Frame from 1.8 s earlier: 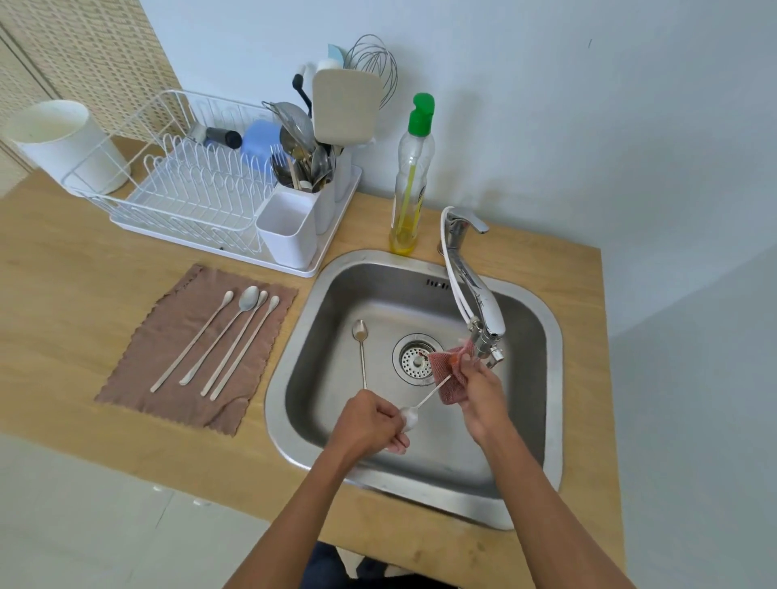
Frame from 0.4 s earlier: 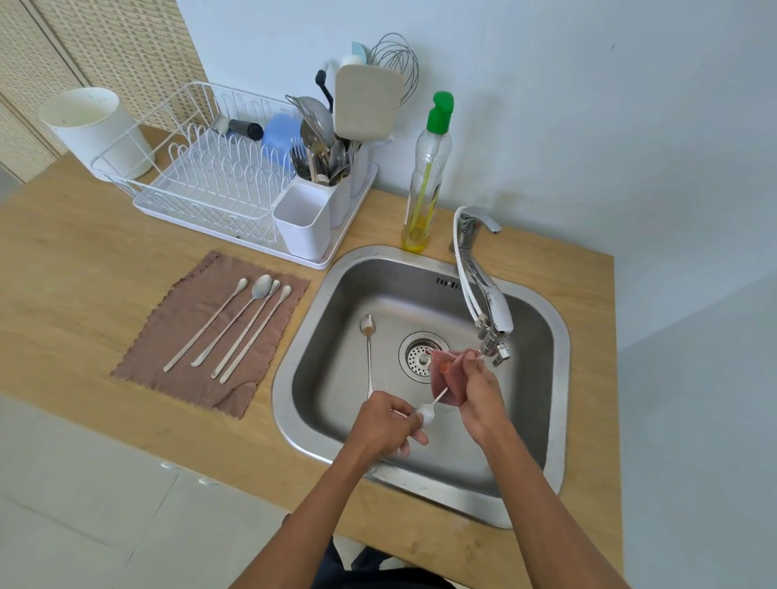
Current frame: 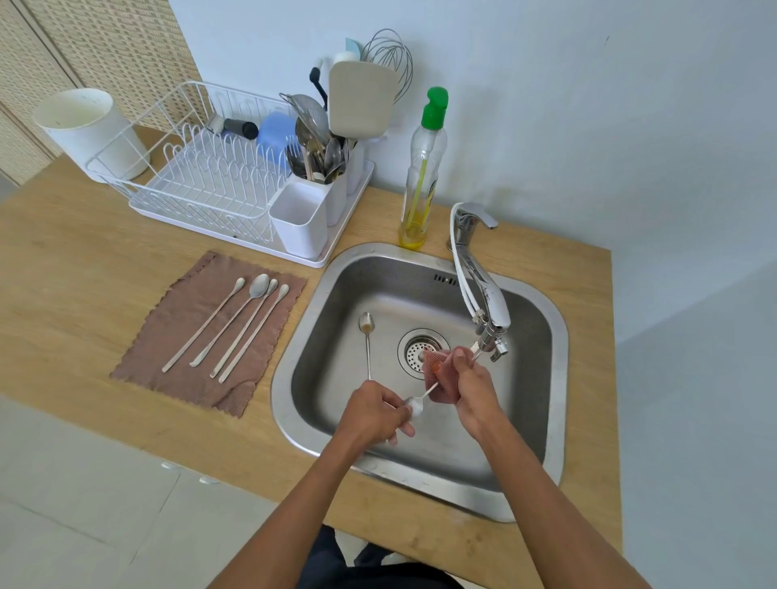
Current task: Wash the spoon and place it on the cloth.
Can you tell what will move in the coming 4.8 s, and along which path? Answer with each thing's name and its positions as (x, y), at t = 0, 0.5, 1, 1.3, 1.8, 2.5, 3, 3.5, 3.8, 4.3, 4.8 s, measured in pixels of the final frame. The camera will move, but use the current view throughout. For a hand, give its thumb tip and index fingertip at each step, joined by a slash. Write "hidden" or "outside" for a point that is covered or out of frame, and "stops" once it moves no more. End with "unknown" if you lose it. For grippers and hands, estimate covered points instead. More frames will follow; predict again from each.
pink sponge cloth: (441, 374) (462, 359) (451, 370) (451, 364) (451, 367) (449, 379) (456, 382) (459, 379) (471, 388) (470, 375) (470, 373)
long metal spoon: (435, 386) (441, 387) (430, 384) (432, 378) (436, 377) (438, 385) (455, 395) (456, 358) (443, 353) (426, 344) (424, 354)
left hand: (419, 399)/(410, 415) (415, 405)/(405, 418) (400, 400)/(397, 407) (399, 395)/(399, 402) (406, 392)/(405, 411) (421, 392)/(416, 411) (404, 381)/(405, 392) (453, 324)/(441, 339) (424, 320)/(421, 331) (395, 329)/(396, 332) (388, 343)/(388, 345)
right hand: (456, 349)/(438, 355) (476, 344)/(465, 337) (468, 349)/(455, 350) (468, 346)/(454, 345) (463, 346)/(454, 347) (460, 354)/(451, 358) (458, 356)/(452, 360) (450, 367)/(451, 375) (456, 376)/(457, 386) (470, 358)/(465, 362) (479, 350)/(466, 359)

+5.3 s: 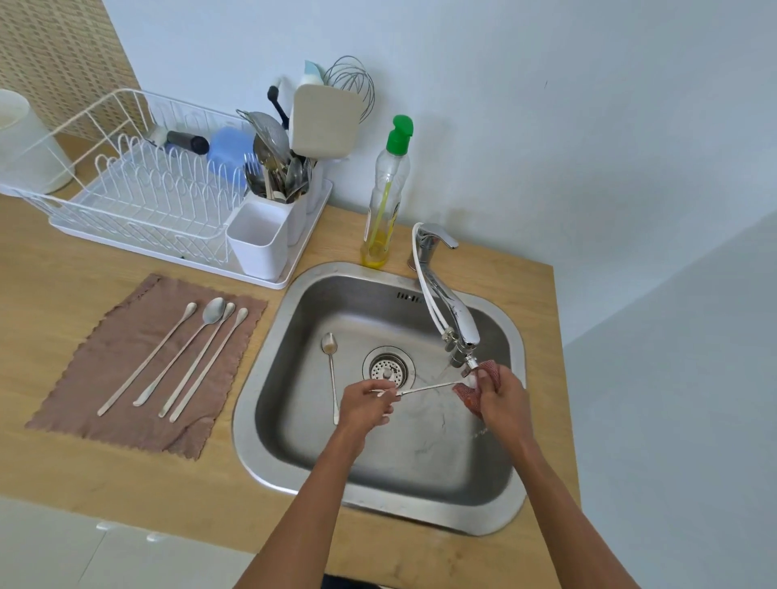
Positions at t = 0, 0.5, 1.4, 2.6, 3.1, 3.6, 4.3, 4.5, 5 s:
pink sponge cloth: (474, 391) (520, 398) (440, 387) hidden (389, 378) (378, 369) (422, 392) (420, 392) (434, 393)
long metal spoon: (425, 387) (480, 384) (407, 386) (348, 392) (216, 357) (131, 345) stops
left hand: (393, 390)/(395, 389) (453, 370)/(444, 385) (382, 390)/(383, 407) (324, 403)/(341, 412) (202, 374)/(215, 374) (115, 357)/(118, 360) (331, 348)/(332, 353) (336, 369)/(330, 373) (331, 374)/(327, 375)
right hand: (484, 372)/(477, 376) (533, 375)/(525, 376) (451, 374)/(438, 381) (416, 393)/(420, 417) (371, 372)/(380, 387) (366, 363)/(372, 375) (433, 355)/(439, 363) (431, 380)/(437, 378) (447, 380)/(440, 367)

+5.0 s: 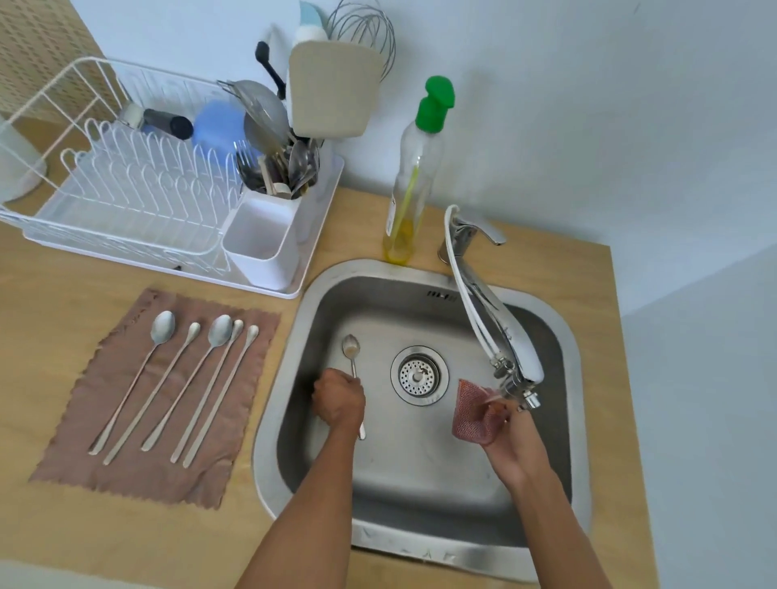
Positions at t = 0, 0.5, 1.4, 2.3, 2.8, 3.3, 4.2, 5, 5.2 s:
pink sponge cloth: (476, 413) (473, 408) (457, 399) (486, 402) (480, 413) (478, 414) (478, 415) (487, 407) (481, 414)
long metal spoon: (354, 374) (381, 414) (411, 441) (443, 398) (444, 402) (446, 406) (447, 409) (462, 405) (452, 405)
left hand: (357, 384)/(353, 385) (380, 408)/(376, 416) (429, 426)/(420, 439) (432, 391)/(422, 412) (428, 389)/(420, 409) (427, 395)/(418, 419) (432, 399)/(422, 420) (443, 397)/(432, 421) (435, 394)/(425, 421)
right hand: (491, 396)/(483, 383) (498, 402)/(490, 390) (479, 395)/(461, 386) (478, 388)/(471, 387) (466, 404)/(466, 400) (477, 402)/(467, 390) (482, 401)/(473, 397) (502, 386)/(484, 389) (484, 397)/(473, 396)

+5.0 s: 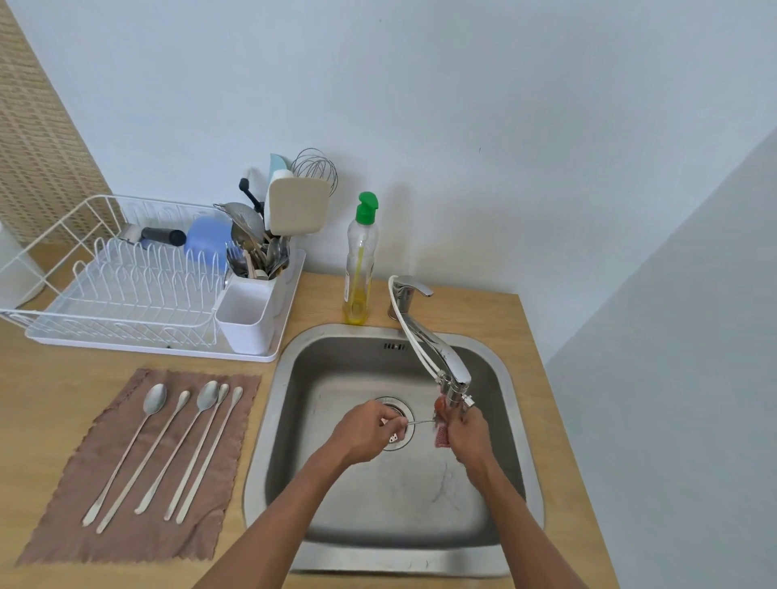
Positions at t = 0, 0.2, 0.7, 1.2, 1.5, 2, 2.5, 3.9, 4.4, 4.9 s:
pink sponge cloth: (442, 423) (437, 429) (437, 432) (431, 432) (431, 429) (424, 426) (424, 433) (419, 467) (384, 458) (372, 451)
long metal spoon: (420, 421) (412, 423) (413, 424) (412, 433) (415, 431) (414, 442) (421, 451) (382, 408) (288, 436) (130, 451)
left hand: (404, 416)/(398, 440) (398, 416)/(392, 441) (399, 420)/(396, 446) (401, 432)/(399, 458) (400, 430)/(400, 457) (396, 458)/(401, 489) (399, 488)/(409, 513) (374, 397)/(379, 403) (284, 406)/(290, 428) (143, 428)/(143, 436)
right hand: (450, 403)/(437, 407) (438, 414)/(429, 415) (439, 413)/(431, 420) (447, 410)/(431, 415) (441, 411)/(428, 414) (430, 408)/(420, 410) (432, 414)/(421, 414) (420, 446)/(413, 456) (383, 434)/(379, 439) (364, 434)/(364, 434)

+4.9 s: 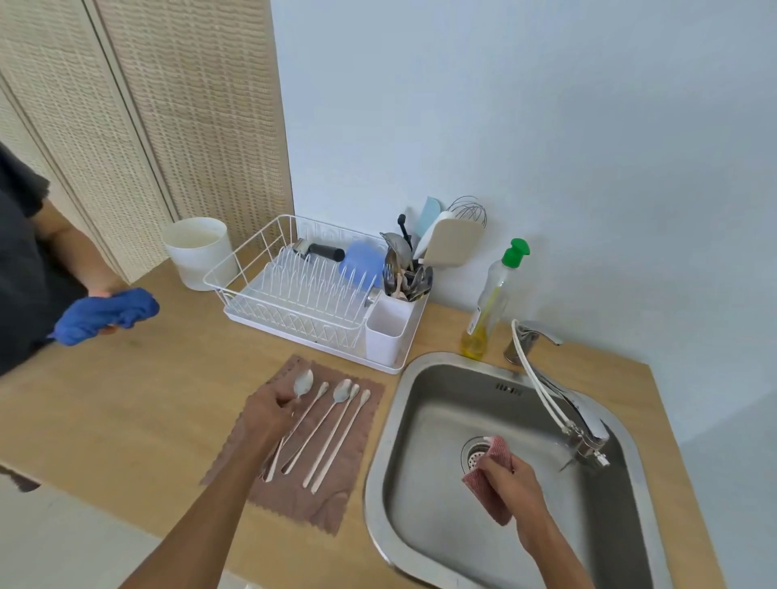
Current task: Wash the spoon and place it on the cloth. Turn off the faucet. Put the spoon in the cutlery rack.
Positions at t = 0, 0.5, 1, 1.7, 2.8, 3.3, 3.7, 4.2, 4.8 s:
pink sponge cloth: (488, 482) (480, 475) (549, 499) (638, 376) hidden (631, 406) stops
long metal spoon: (287, 419) (302, 405) (289, 426) stops
thin small-bowled stirring spoon: (341, 441) (341, 441) (341, 441) (341, 441) (341, 441) (341, 441) (341, 441) (341, 441) (341, 424)
left hand: (297, 403)/(295, 410) (307, 398)/(306, 398) (451, 446)/(447, 450) (567, 465)/(585, 475) (599, 430)/(587, 438) (486, 459)/(486, 462) (361, 423)/(367, 414) (339, 363)/(347, 361) (337, 373)/(345, 371)
right hand: (482, 464)/(480, 464) (486, 457)/(476, 450) (561, 458)/(545, 489) (642, 381)/(632, 388) (590, 377)/(556, 338) (567, 462)/(554, 447) (479, 452)/(469, 440) (375, 395)/(369, 387) (373, 389)/(376, 387)

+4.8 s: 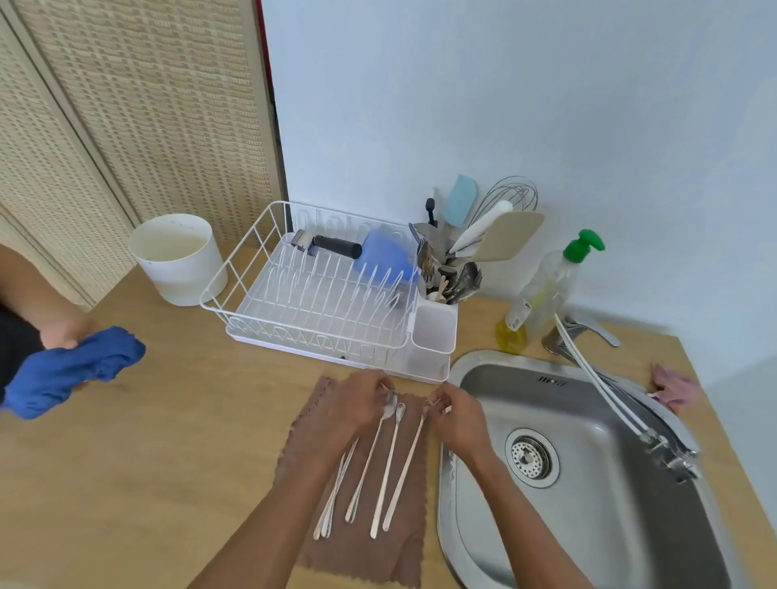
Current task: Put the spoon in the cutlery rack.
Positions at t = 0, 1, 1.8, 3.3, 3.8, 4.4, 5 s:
long metal spoon: (338, 483) (338, 483) (338, 483) (338, 483) (338, 483) (339, 467) (355, 411)
metal spoon with flared handle: (371, 452) (378, 406) (402, 299) (415, 345) stops
thin small-bowled stirring spoon: (407, 465) (470, 319) (444, 352) stops
thin small-bowled stirring spoon: (387, 469) (387, 469) (387, 469) (412, 439) (470, 298) (444, 328) (452, 333)
left hand: (387, 402)/(393, 396) (379, 369)/(389, 365) (366, 279)/(375, 271) (399, 341)/(403, 333) (383, 335)/(383, 329) (360, 401)/(362, 398) (354, 356)/(365, 352)
right hand: (425, 411)/(429, 408) (511, 295)/(505, 286) (467, 359)/(461, 349) (445, 398)/(448, 398) (516, 286)/(518, 282) (465, 311)/(468, 303) (480, 319)/(475, 313)

